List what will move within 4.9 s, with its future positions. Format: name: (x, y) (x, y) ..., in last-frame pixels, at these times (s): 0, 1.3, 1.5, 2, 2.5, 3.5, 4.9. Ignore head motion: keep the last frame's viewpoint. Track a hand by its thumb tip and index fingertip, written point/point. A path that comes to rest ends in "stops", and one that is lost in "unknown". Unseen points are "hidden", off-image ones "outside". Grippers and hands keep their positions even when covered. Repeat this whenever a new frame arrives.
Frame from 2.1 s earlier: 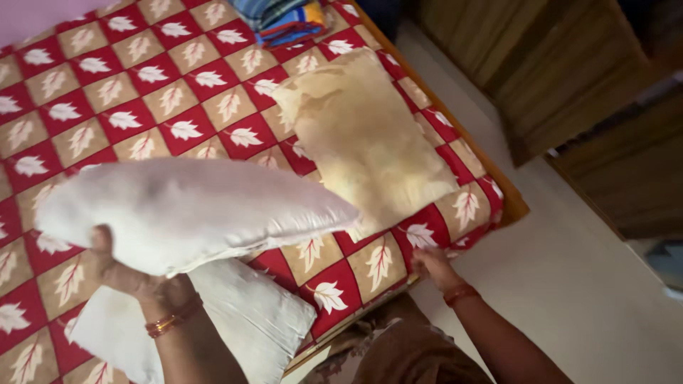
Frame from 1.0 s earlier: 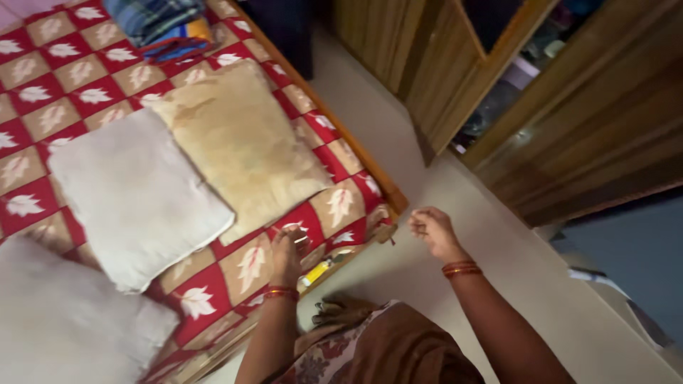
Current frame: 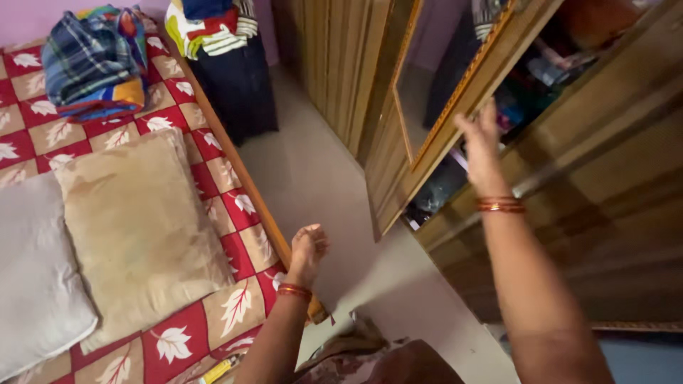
wooden wardrobe door with mirror: (438, 112) outside (378, 9) (380, 60) (323, 97) stops
stack of folded pillowcases: (205, 7) (205, 7) (205, 7) (205, 7) (205, 7) outside (106, 266)
left hand: (314, 229)/(314, 230) (269, 51)/(267, 44) (291, 60)/(290, 54) (249, 78)/(243, 77) (205, 107)/(206, 108) (184, 119)/(185, 120) (142, 298)/(138, 311)
right hand: (464, 118)/(493, 93) (213, 49)/(200, 47) (149, 61)/(135, 60) (129, 43)/(125, 47) (190, 31)/(189, 31) outside (60, 196)/(68, 193)

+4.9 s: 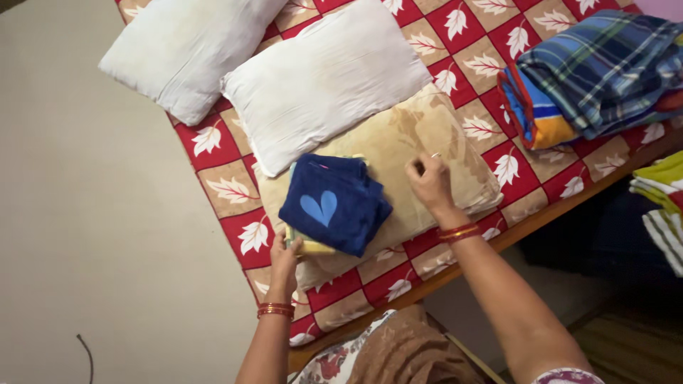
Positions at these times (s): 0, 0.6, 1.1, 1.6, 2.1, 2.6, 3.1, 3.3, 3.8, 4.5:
stack of folded pillowcases: (333, 207) (334, 227) stops
navy pillowcase with heart print: (333, 203) (341, 218) (345, 361) outside outside (25, 368) (58, 217) (75, 155) (56, 90) (100, 38)
left hand: (300, 238)/(293, 227) (305, 247)/(298, 237) (296, 316)/(299, 314) outside outside outside (53, 181)/(53, 161) (29, 117)/(24, 104) (64, 36)/(58, 43) outside
right hand: (409, 163)/(414, 166) (370, 219)/(374, 209) (307, 365)/(318, 356) outside outside/(141, 359) (29, 321)/(33, 314) outside (77, 145)/(91, 122) (82, 55)/(85, 51) (139, 51)/(135, 45)

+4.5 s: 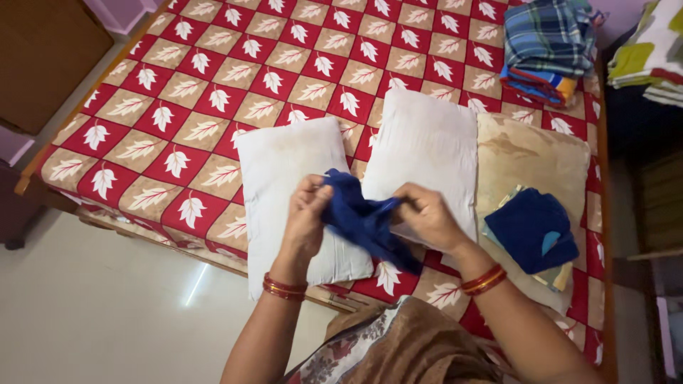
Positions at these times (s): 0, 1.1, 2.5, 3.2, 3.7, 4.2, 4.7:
white pillow: (286, 192) (286, 192) (286, 192) (286, 192) (286, 192) (286, 192) (306, 198)
navy pillowcase with heart print: (363, 222) (352, 277) (307, 176) (314, 206) (354, 166) (455, 122) (423, 173)
left hand: (331, 188)/(328, 183) (254, 190)/(255, 188) (356, 242)/(356, 230) (355, 241)/(354, 208) (332, 105)/(346, 106) (368, 157)/(373, 153) (312, 258)/(308, 262)
right hand: (397, 207)/(391, 206) (486, 255)/(477, 249) (388, 223)/(388, 227) (370, 216)/(369, 208) (466, 135)/(461, 133) (579, 150)/(584, 145) (481, 266)/(483, 255)

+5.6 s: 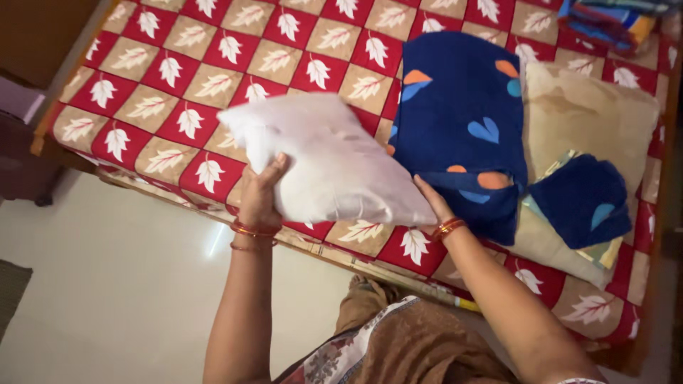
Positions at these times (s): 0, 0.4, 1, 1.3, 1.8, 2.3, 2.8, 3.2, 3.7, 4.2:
white pillow: (326, 162) (314, 224) (458, 262) (460, 308) (463, 310) (453, 290) (478, 282) (483, 284) (483, 285) (490, 278)
navy pillowcase with heart print: (461, 130) (461, 130) (461, 130) (461, 130) (468, 136) (465, 125) (470, 126) (472, 132) (466, 136) (477, 126)
left hand: (285, 162)/(286, 148) (442, 336)/(451, 289) outside/(592, 375) (348, 284)/(345, 281) (415, 192)/(414, 175) (400, 175)/(400, 176) (405, 187)/(405, 186) (401, 208)/(404, 198) (392, 217)/(393, 211) (412, 205)/(412, 200)
right hand: (418, 182)/(401, 187) (407, 192)/(387, 205) (492, 202)/(484, 207) (513, 263)/(507, 269) (507, 259)/(497, 260) (503, 245)/(491, 252) (543, 256)/(529, 259) (562, 263)/(547, 268) (565, 263)/(549, 262) (566, 259)/(552, 262)

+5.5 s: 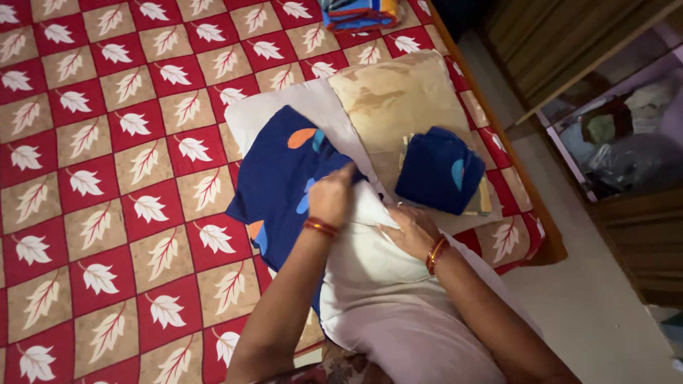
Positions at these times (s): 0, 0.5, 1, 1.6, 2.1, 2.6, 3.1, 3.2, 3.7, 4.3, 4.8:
white pillow: (384, 283) (386, 286) (384, 277) (345, 283) (406, 307) (417, 294) (334, 232) (330, 260) (324, 280) (329, 303) (317, 306)
navy pillowcase with heart print: (290, 181) (325, 202) (323, 207) (304, 210) (299, 192) (310, 222) (265, 155) (237, 183) (230, 232) (235, 240) (247, 235)
left hand: (348, 190)/(349, 171) (326, 273)/(321, 249) (309, 306)/(308, 299) (273, 284)/(268, 282) (356, 211)/(351, 210) (425, 298)/(413, 277) (331, 301)/(327, 300) (308, 315)/(312, 312) (279, 300)/(270, 297) (310, 232)/(314, 220) (245, 334)/(236, 330)
right hand: (380, 225)/(389, 214) (402, 226)/(404, 210) (399, 191)/(402, 183) (387, 255)/(373, 255) (371, 268)/(366, 228) (385, 249)/(384, 237) (278, 257)/(264, 242) (283, 292)/(267, 280) (338, 225)/(344, 207) (321, 266)/(318, 246) (338, 254)/(337, 238)

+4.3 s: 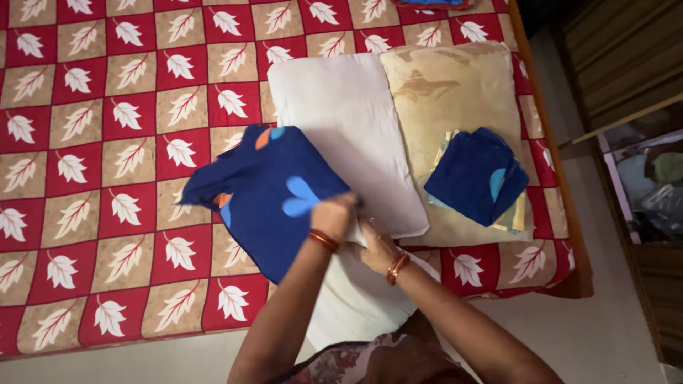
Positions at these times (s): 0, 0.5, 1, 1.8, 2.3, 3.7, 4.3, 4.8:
white pillow: (352, 279) (337, 279) (338, 236) (352, 272) (346, 285) (369, 319) (393, 211) (379, 234)
navy pillowcase with heart print: (272, 197) (283, 196) (279, 170) (331, 170) (328, 167) (318, 198) (268, 131) (293, 168)
left hand: (347, 206)/(353, 195) (262, 289)/(254, 284) (277, 239)/(288, 233) (308, 258)/(293, 229) (286, 280)/(288, 271) (320, 284)/(294, 262) (340, 257)/(352, 257) (335, 241)/(322, 228)
right hand: (351, 242)/(352, 222) (371, 234)/(373, 218) (305, 265)/(302, 213) (392, 217)/(393, 206) (356, 243)/(356, 220) (381, 259)/(383, 238) (333, 291)/(305, 263) (395, 187)/(410, 167)

